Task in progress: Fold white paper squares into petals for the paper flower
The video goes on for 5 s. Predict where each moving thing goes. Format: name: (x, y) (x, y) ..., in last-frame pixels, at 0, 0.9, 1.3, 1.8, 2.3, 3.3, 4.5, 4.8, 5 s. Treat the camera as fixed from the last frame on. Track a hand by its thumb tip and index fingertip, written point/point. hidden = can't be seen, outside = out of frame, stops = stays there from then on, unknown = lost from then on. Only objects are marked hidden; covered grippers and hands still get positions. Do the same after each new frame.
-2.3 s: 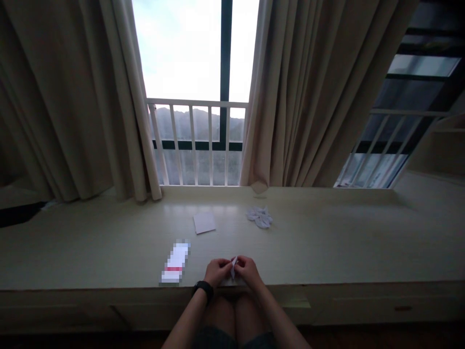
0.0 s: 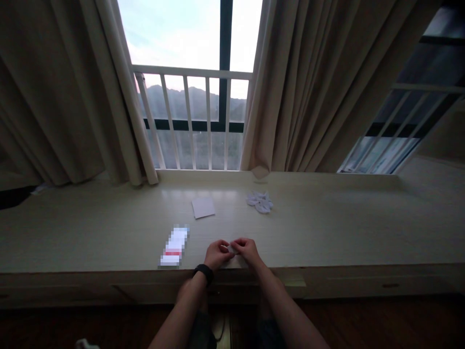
left hand: (237, 255)/(230, 248) (233, 246)/(228, 249) (233, 246)/(228, 248) (232, 251)/(229, 249) (231, 244)/(229, 244) (233, 248)/(228, 249) (232, 244)/(230, 247) (226, 239)/(225, 241) (228, 242)/(227, 244)

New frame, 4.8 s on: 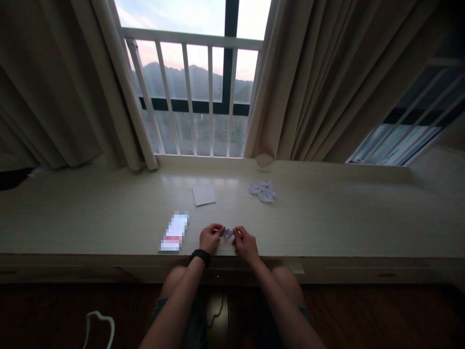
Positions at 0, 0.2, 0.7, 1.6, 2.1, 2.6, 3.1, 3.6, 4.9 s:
left hand: (226, 228)/(225, 229) (228, 230)/(227, 232) (222, 231)/(226, 228) (228, 235)/(227, 230) (225, 237)/(223, 226) (227, 238)/(226, 229) (228, 236)/(227, 233) stops

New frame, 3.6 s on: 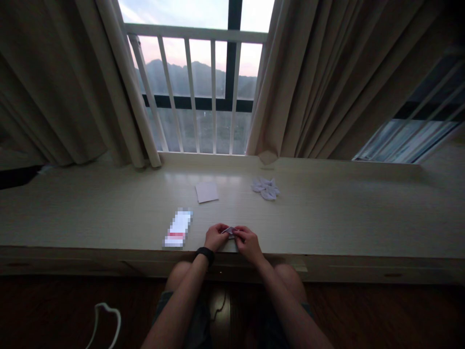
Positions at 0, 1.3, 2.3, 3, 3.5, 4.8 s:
right hand: (237, 236)/(230, 233) (235, 233)/(237, 225) stops

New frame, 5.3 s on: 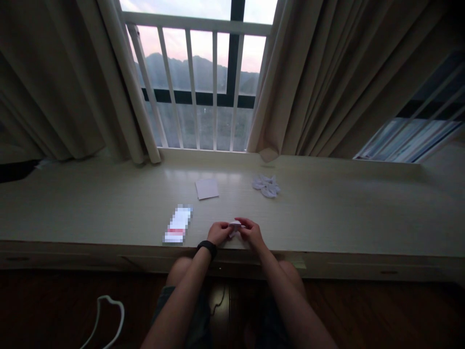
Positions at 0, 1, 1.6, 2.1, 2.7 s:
left hand: (235, 227)/(235, 231) (226, 228)/(233, 227) (229, 230)/(224, 230) (230, 230)/(226, 225) (234, 234)/(229, 228)
right hand: (237, 227)/(236, 219) (235, 235)/(234, 224) (236, 229)/(240, 229) (232, 232)/(235, 225) (234, 233)/(239, 227)

